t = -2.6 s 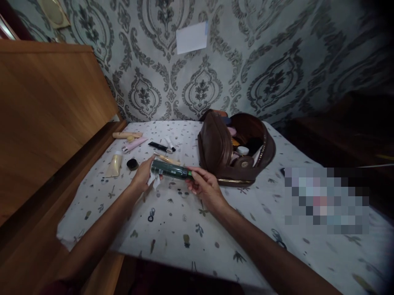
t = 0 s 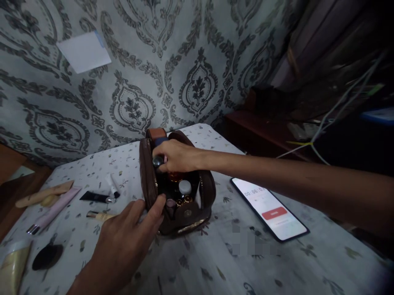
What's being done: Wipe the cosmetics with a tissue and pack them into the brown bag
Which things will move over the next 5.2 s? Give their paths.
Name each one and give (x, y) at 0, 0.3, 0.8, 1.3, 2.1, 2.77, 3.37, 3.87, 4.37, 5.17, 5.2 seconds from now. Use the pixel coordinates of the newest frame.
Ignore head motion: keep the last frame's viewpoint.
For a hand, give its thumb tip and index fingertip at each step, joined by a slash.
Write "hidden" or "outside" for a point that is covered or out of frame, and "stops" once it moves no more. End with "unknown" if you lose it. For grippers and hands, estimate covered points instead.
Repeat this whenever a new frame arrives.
dark green bottle: (158, 163) (160, 165) (160, 170) (160, 170) (158, 167) (160, 172) (160, 172) hidden hidden hidden hidden
left hand: (154, 216)/(164, 197) (156, 219)/(165, 196) (156, 219)/(166, 195) (155, 219)/(166, 195) (155, 218)/(165, 195) (155, 221)/(166, 196) (148, 252)/(154, 220) (85, 229)/(92, 215) (108, 209)/(112, 203) (99, 214)/(105, 209) (99, 214)/(105, 208)
right hand: (159, 170)/(159, 167) (162, 174)/(161, 169) (168, 165)/(166, 159) (174, 175)/(163, 158) (160, 171)/(156, 169) (180, 170)/(170, 169) (167, 164)/(162, 160) (164, 147)/(160, 151) (99, 243)/(97, 241) (99, 261)/(107, 249) (100, 261)/(107, 249)

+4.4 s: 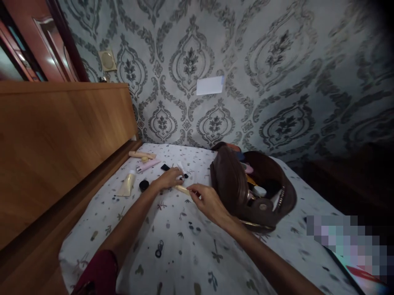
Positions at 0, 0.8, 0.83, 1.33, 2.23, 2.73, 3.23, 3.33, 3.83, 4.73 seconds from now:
white tissue: (180, 175) hidden hidden hidden (159, 186) (163, 194) (167, 206) (184, 210) hidden hidden
pink tube with silver cap: (148, 165) (148, 165) (148, 165) (150, 164) (159, 177) (165, 187) (176, 218) (170, 214) (174, 218) (170, 216)
left hand: (183, 181)/(185, 179) (180, 180)/(182, 179) (180, 180)/(182, 179) (147, 167)/(146, 165) (164, 181)/(159, 176) (167, 200)/(168, 190) (172, 204)/(172, 199) (184, 207)/(184, 203) (165, 201)/(164, 207) (185, 212)/(186, 217)
right hand: (191, 192)/(186, 192) (185, 203)/(184, 202) (185, 203)/(184, 202) (187, 205)/(184, 204) (185, 207)/(182, 204) (181, 202)/(175, 194) (182, 231)/(182, 211) (186, 228)/(185, 215) (185, 228)/(187, 224) (188, 229)/(186, 224)

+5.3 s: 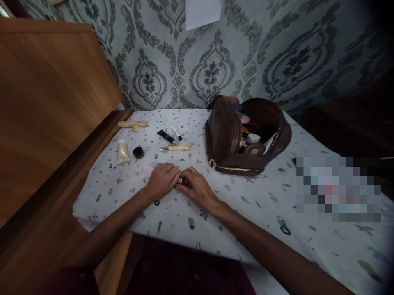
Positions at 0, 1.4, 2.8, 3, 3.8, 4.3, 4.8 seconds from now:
white tissue: hidden hidden (141, 189) (135, 180) (141, 197) (150, 178) (152, 185)
pink tube with silver cap: (164, 175) (164, 183) (161, 184) (162, 185) (163, 185) (162, 191) (165, 190)
left hand: (177, 171)/(175, 177) (159, 186)/(154, 182) (141, 171)/(138, 180) (134, 162)/(132, 171) (144, 177)/(139, 186) (147, 166)/(148, 168) (152, 195)/(152, 188)
right hand: (179, 185)/(180, 183) (178, 189)/(173, 180) (174, 188)/(173, 183) (174, 189)/(172, 179) (175, 191)/(171, 182) (180, 185)/(173, 187) (176, 191)/(174, 185)

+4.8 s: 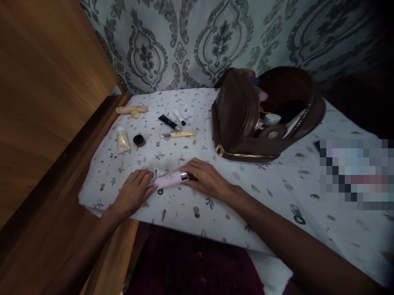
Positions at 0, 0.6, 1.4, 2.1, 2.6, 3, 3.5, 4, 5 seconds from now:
white tissue: (155, 175) (161, 172) (181, 137) (172, 136) (172, 134) (175, 140) (169, 141) (180, 146) (179, 144)
pink tube with silver cap: (169, 179) (181, 171) (195, 153) (188, 156) (189, 152) (192, 154) (187, 154) (194, 155) (186, 159)
left hand: (156, 185)/(155, 178) (162, 184)/(160, 182) (182, 139)/(181, 138) (174, 124)/(167, 128) (168, 128)/(174, 130) (181, 137)/(181, 143) (170, 129)/(171, 146) (180, 138)/(182, 141) unknown
right hand: (180, 180)/(179, 174) (189, 170)/(189, 162) (189, 166)/(190, 158) (190, 165)/(183, 149) (189, 163)/(184, 146) (197, 161)/(187, 145) (193, 163)/(187, 148) (193, 157)/(189, 145) (183, 178)/(186, 148)

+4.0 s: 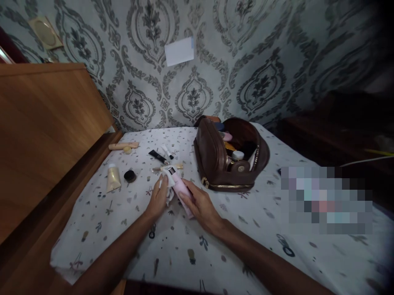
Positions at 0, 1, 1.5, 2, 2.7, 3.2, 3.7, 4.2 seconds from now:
white tissue: (167, 182) (167, 179) (167, 177) (211, 159) (233, 139) (234, 139) (230, 141) (230, 140)
pink tube with silver cap: (181, 190) (174, 194) (183, 186) (292, 147) (269, 109) (226, 120) (219, 125) (221, 129)
right hand: (180, 193)/(176, 181) (172, 215)/(174, 183) (190, 208)/(188, 185) (346, 144)/(312, 146) (279, 102)/(276, 109) (226, 119)/(229, 121) (224, 130)/(231, 130) (232, 127)/(223, 134)

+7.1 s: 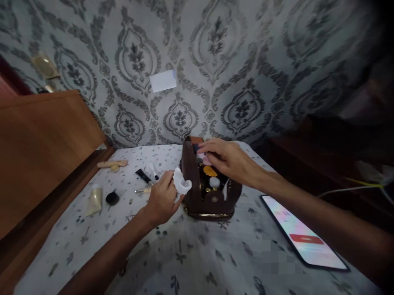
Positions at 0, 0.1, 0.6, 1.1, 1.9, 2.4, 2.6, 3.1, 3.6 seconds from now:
white tissue: (181, 183) (172, 191) (140, 201) (141, 177) (146, 176) (142, 180) (145, 205) (142, 225) (156, 228)
black tube with silver cap: (144, 176) (144, 176) (144, 176) (137, 175) (144, 173) (143, 178) (146, 203) (153, 219) (142, 219)
left hand: (181, 190)/(182, 185) (170, 198)/(172, 197) (134, 206)/(144, 198) (143, 177)/(140, 178) (149, 177)/(147, 174) (143, 180)/(141, 172) (144, 205)/(148, 191) (139, 226)/(151, 217) (152, 229)/(159, 220)
right hand: (207, 155)/(194, 155) (202, 168)/(189, 169) (161, 221)/(151, 224) (153, 216)/(151, 216) (156, 220)/(149, 221) (150, 213)/(150, 212) (157, 201)/(156, 203) (157, 223)/(160, 219) (161, 231)/(159, 230)

